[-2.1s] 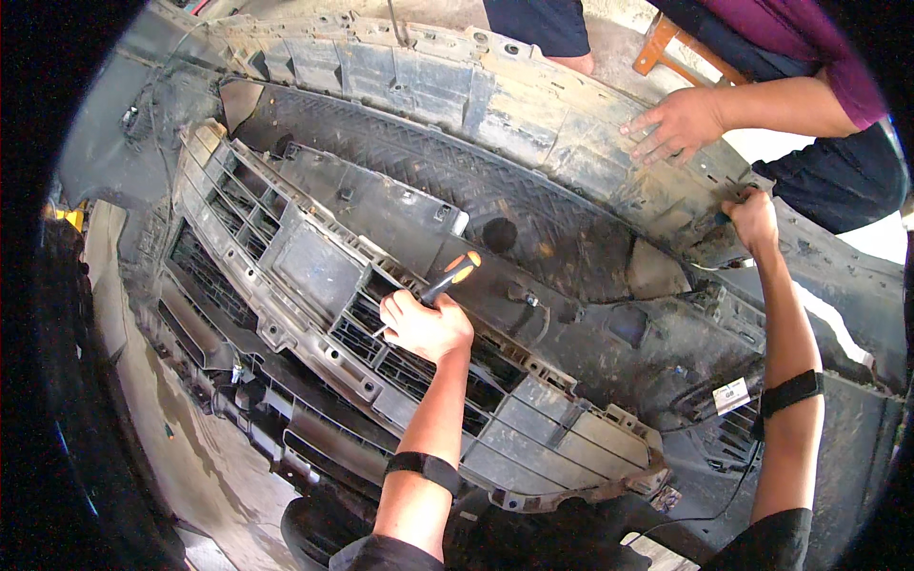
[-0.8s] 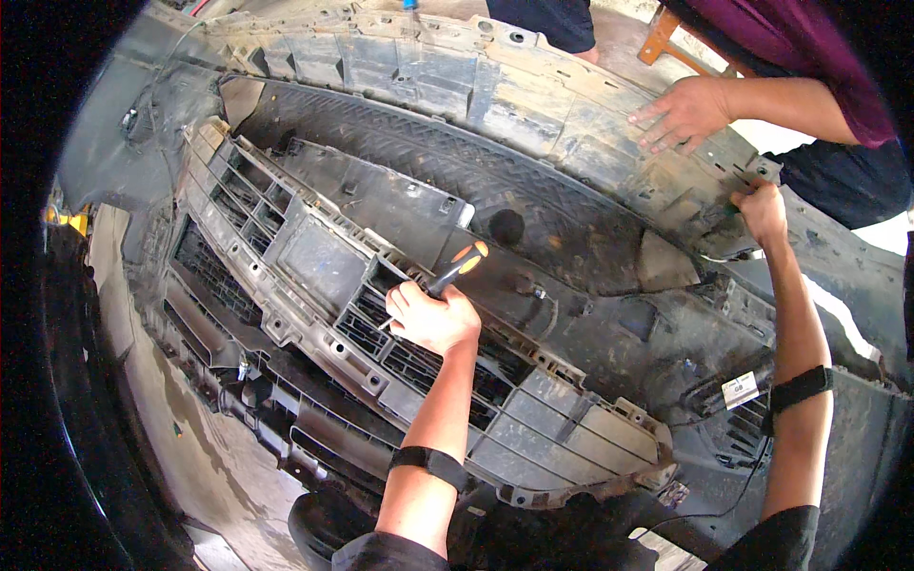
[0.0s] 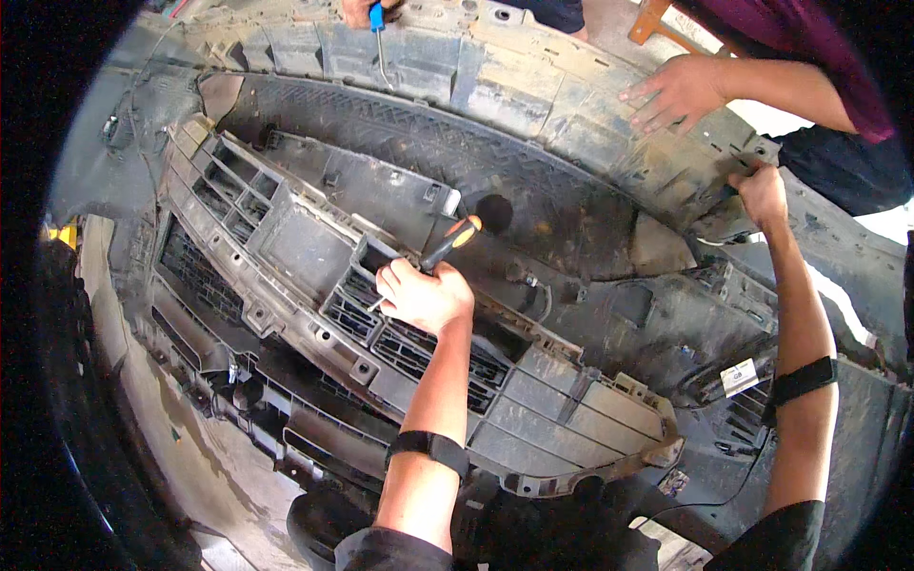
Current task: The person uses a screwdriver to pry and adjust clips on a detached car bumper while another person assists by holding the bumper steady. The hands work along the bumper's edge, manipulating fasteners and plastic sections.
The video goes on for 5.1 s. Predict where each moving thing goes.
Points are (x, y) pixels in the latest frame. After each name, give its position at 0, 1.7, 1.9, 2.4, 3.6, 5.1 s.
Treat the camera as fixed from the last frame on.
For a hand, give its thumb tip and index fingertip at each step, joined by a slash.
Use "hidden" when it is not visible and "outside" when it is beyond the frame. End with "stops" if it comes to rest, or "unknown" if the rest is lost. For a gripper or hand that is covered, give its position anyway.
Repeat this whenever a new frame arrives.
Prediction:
black and orange screwdriver: (440, 253) (436, 246) (426, 250) (302, 401) (389, 315) (387, 313)
left hand: (433, 267)/(411, 268) (431, 259)/(408, 261) (426, 265)/(405, 267) (332, 393)/(345, 386) (411, 349)/(424, 336) (412, 348)/(425, 335)

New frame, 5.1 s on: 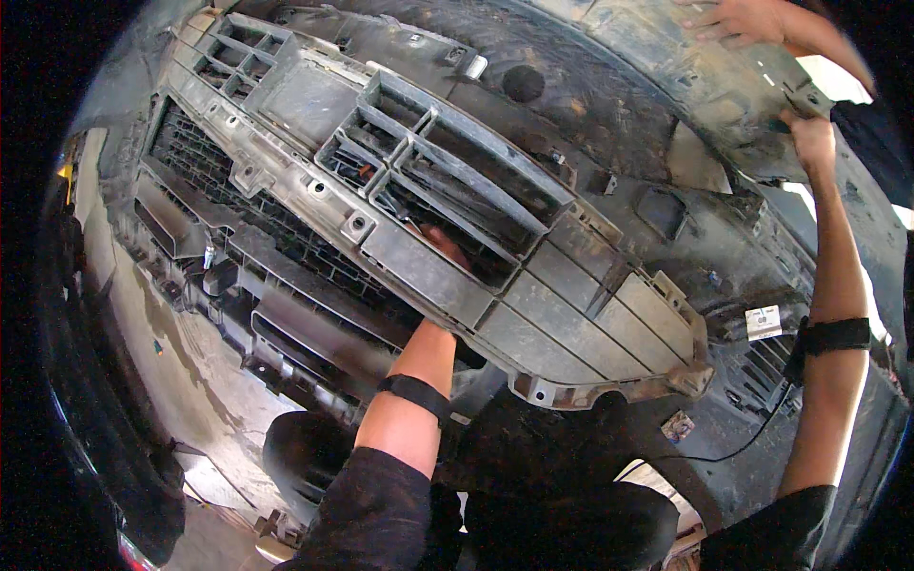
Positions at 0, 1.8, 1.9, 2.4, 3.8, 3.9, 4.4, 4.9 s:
black and orange screwdriver: (386, 188) (388, 192) (387, 194) (387, 200) (633, 146) (632, 163) stops
left hand: (409, 230)/(426, 218) (410, 229)/(426, 217) (407, 230)/(424, 217) (404, 230)/(421, 217) (587, 135)/(595, 129) (606, 141)/(600, 129) (642, 153)/(607, 118) (619, 150)/(601, 123)

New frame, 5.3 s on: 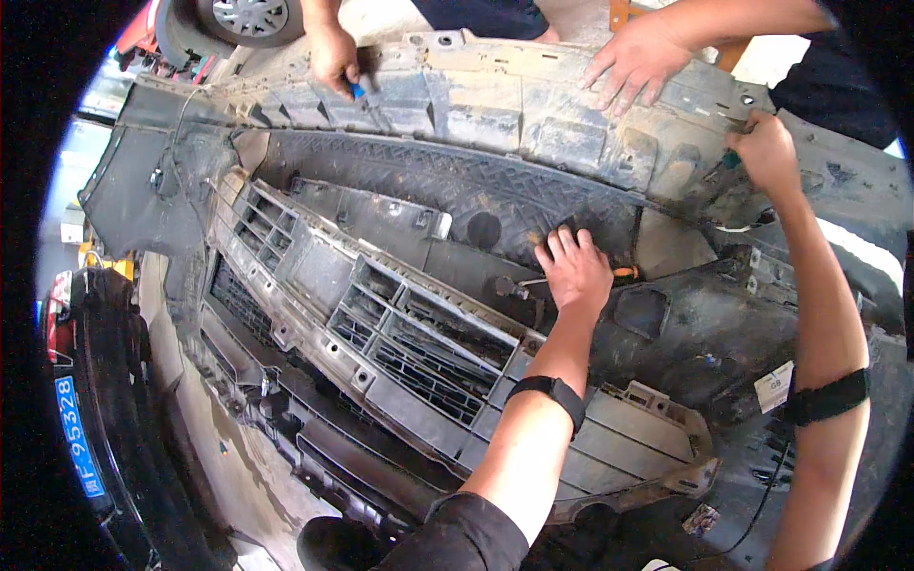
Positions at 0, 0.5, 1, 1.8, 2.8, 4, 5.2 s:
right hand: (733, 135)/(745, 133) (738, 133)/(754, 134) (739, 134)/(754, 134) (739, 131)/(757, 132) (740, 130)/(755, 128) (740, 124)/(757, 124) (735, 121)/(751, 114)

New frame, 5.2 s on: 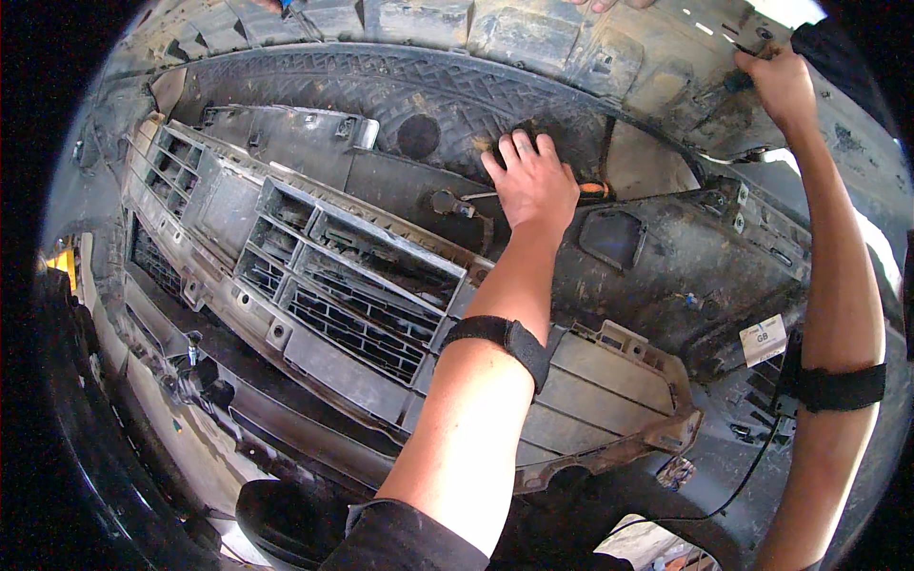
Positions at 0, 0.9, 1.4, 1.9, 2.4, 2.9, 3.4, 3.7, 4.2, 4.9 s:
right hand: (737, 51)/(752, 51) (739, 54)/(755, 55) (742, 64)/(756, 65) (743, 62)/(757, 66) (742, 61)/(757, 64) (743, 60)/(759, 63) (742, 53)/(762, 68) (740, 52)/(759, 60) (740, 52)/(756, 52) (739, 49)/(759, 51)

